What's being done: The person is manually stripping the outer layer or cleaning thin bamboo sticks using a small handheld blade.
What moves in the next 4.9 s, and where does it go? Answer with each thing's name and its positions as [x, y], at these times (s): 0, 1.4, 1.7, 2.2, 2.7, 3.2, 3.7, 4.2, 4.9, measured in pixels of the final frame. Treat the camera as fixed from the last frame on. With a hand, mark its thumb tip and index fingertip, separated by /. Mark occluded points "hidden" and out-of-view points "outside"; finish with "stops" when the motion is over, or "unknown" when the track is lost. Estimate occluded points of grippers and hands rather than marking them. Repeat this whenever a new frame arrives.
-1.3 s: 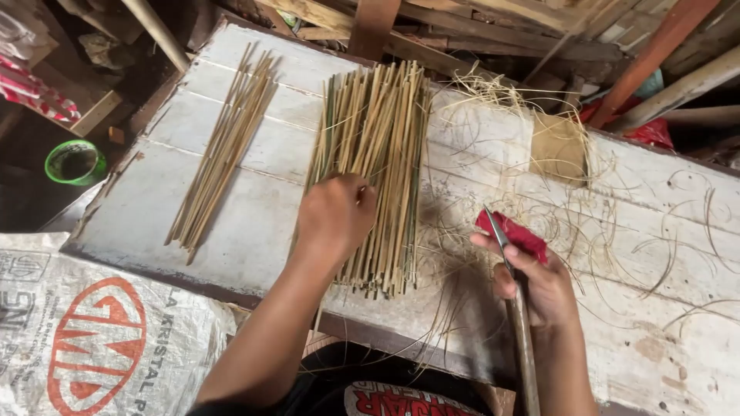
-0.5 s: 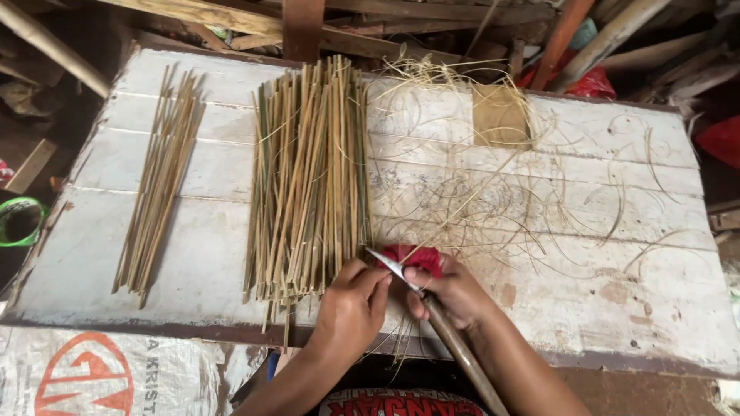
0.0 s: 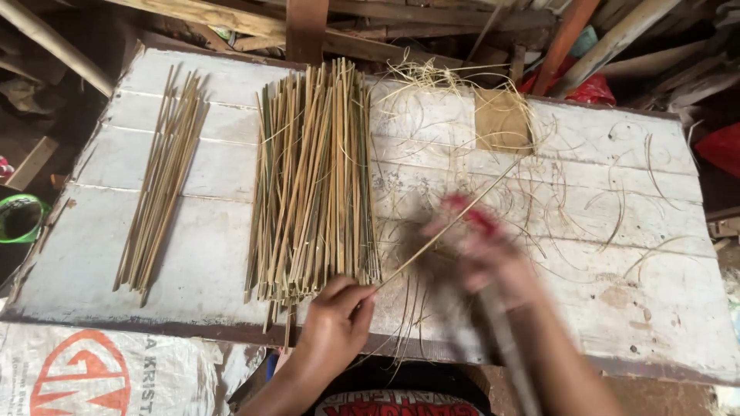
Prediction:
long-handled knife: [495, 314] [444, 318] [527, 282] [451, 314] [429, 331] [461, 313] [536, 266] [520, 246] [424, 326]
thin bamboo stick: [449, 224] [419, 225] [435, 223] [429, 221] [419, 221] [422, 220] [408, 226] [418, 233] [430, 212]
left hand: [367, 296]/[376, 290] [379, 289]/[389, 284] [363, 309]/[372, 306] [366, 306]/[377, 283] [367, 305]/[384, 294] [361, 311]/[378, 306] [343, 323]/[352, 309] [357, 314]/[364, 302] [355, 291]/[364, 279]
right hand: [456, 239]/[451, 199] [405, 274]/[396, 271] [484, 209]/[469, 184] [405, 268]/[397, 269] [384, 289]/[368, 275] [414, 256]/[403, 220] [517, 177]/[532, 180] [500, 171]/[499, 177] [376, 276]/[362, 259]

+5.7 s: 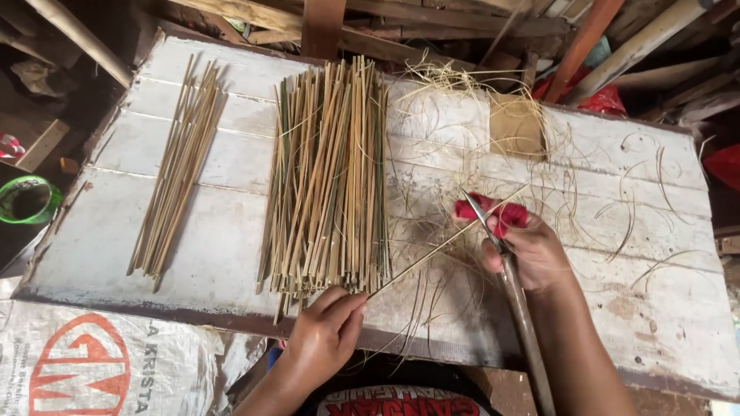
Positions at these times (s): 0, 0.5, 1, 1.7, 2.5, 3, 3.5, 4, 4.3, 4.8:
long-handled knife: [515, 291] [465, 326] [470, 323] [478, 333] [531, 307] [513, 300] [520, 299] [535, 287] [453, 328] [451, 330]
thin bamboo stick: [443, 245] [387, 276] [388, 286] [398, 300] [377, 162] [407, 242] [442, 248] [422, 262] [401, 263] [425, 260]
left hand: [361, 308]/[367, 296] [377, 288]/[386, 281] [383, 293]/[391, 289] [397, 310]/[406, 307] [381, 184]/[395, 183] [293, 262]/[321, 254] [383, 282]/[387, 266] [375, 287]/[384, 281] [392, 270]/[389, 265] [388, 288]/[399, 286]
right hand: [496, 225]/[476, 202] [428, 256]/[406, 229] [434, 255]/[418, 231] [446, 271]/[424, 249] [538, 251]/[524, 224] [508, 244]/[495, 222] [515, 241]/[504, 226] [522, 212]/[502, 199] [415, 269]/[395, 247] [416, 281]/[404, 273]

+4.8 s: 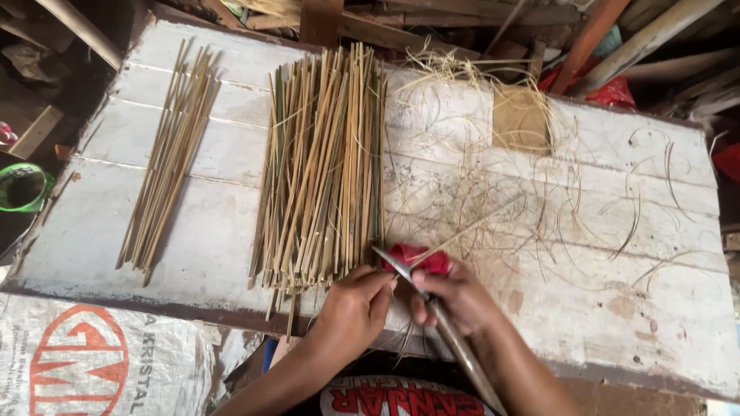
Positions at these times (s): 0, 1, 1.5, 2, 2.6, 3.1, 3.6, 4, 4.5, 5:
long-handled knife: [447, 329] [579, 270] [529, 297] [517, 305] [516, 304] [534, 298] [482, 321] [525, 291] [516, 300] [482, 325]
thin bamboo stick: [422, 258] [435, 252] [428, 262] [419, 271] [418, 265] [406, 263] [405, 262] [400, 274] [389, 279] [321, 319]
left hand: [383, 286]/[395, 284] [374, 300]/[387, 299] [378, 300]/[384, 308] [382, 308]/[386, 316] [372, 310]/[390, 294] [356, 306]/[366, 308] [371, 283]/[377, 285] [366, 296]/[371, 291] [351, 299]/[356, 302] [364, 294]/[371, 293]
right hand: [412, 279]/[400, 271] [593, 193]/[595, 172] [504, 216]/[496, 205] [482, 226]/[466, 213] [489, 231]/[475, 187] [515, 214]/[512, 179] [446, 248]/[430, 215] [513, 220]/[494, 195] [500, 235]/[496, 239] [456, 254]/[435, 219]

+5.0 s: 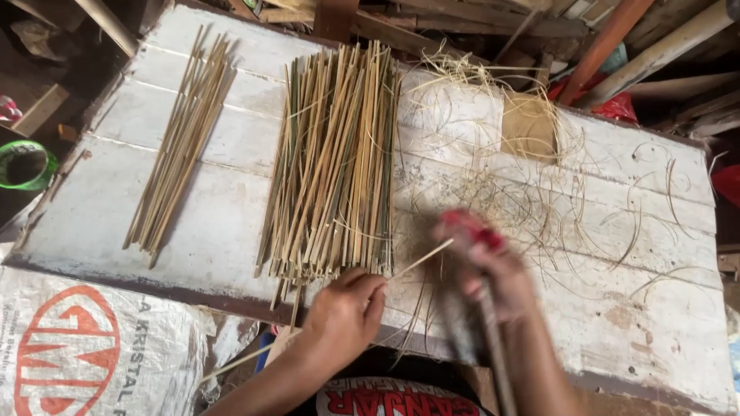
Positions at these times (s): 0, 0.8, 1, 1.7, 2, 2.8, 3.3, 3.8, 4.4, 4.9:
long-handled knife: [491, 324] [462, 329] [470, 323] [465, 292] [417, 206] [335, 168] [485, 240] [488, 302] [466, 295] [546, 279]
thin bamboo stick: [330, 310] [339, 311] [338, 317] [310, 298] [247, 223] [179, 129] hidden hidden hidden hidden
thin bamboo stick: hidden hidden hidden hidden hidden hidden hidden [340, 119] [400, 132] [512, 193]
left hand: [374, 288]/[381, 287] [383, 290]/[390, 283] [381, 297]/[390, 290] [360, 268]/[362, 264] [261, 229]/[262, 229] [204, 116]/[186, 108] [341, 163]/[333, 160] [336, 173]/[329, 154] [366, 193]/[372, 181] [376, 252]/[371, 221]
right hand: [470, 252]/[448, 218] [435, 265]/[426, 246] [448, 259]/[432, 241] [434, 228]/[414, 208] [374, 128]/[365, 108] [266, 79]/[266, 72] [465, 174]/[454, 147] [477, 242]/[467, 214] [434, 206]/[413, 188] [549, 198]/[545, 168]

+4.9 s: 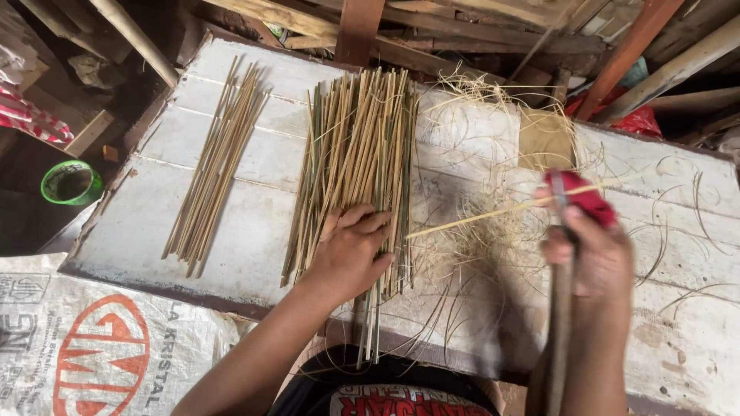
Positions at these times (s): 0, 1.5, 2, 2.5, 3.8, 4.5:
long-handled knife: [562, 289] [595, 318] [568, 332] [600, 332] [486, 331] [492, 335]
thin bamboo stick: [526, 206] [577, 241] [473, 265] [436, 218] [505, 236] [496, 237]
clump of bamboo shavings: [486, 220] [486, 220] [486, 220] [509, 206] [482, 75] [482, 75]
left hand: [395, 262]/[390, 232] [498, 266]/[486, 222] [404, 290]/[412, 288] [344, 189]/[349, 204] [431, 283]/[435, 279] [428, 291]/[434, 286]
right hand: [562, 210]/[558, 181] [608, 258]/[599, 241] [561, 269]/[545, 238] [611, 274]/[609, 247] [459, 279]/[441, 262] [461, 284]/[442, 267]

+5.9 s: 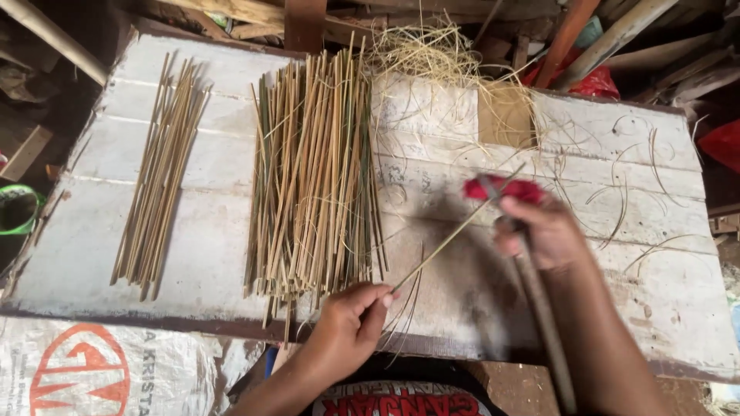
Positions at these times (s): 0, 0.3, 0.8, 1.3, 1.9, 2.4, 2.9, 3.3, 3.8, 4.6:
long-handled knife: [533, 287] [468, 322] [521, 292] [560, 251] [554, 260] [525, 294] [509, 298] [500, 306] [517, 301] [468, 310]
thin bamboo stick: [458, 229] [445, 216] [443, 220] [439, 224] [441, 225] [423, 271] [361, 196] [379, 238] [414, 251] [388, 270]
left hand: [388, 301]/[400, 296] [391, 295]/[403, 284] [381, 301]/[396, 299] [376, 308]/[389, 283] [369, 311]/[392, 302] [356, 327]/[377, 329] [400, 238]/[396, 228] [425, 235]/[423, 235] [391, 268]/[397, 261] [389, 275]/[392, 271]
right hand: [506, 203]/[480, 195] [427, 267]/[409, 225] [489, 211]/[481, 166] [558, 173]/[537, 142] [541, 172]/[529, 146] [496, 225]/[469, 208] [508, 244]/[501, 233] [498, 239]/[479, 221] [510, 228]/[494, 212] [438, 247]/[427, 234]

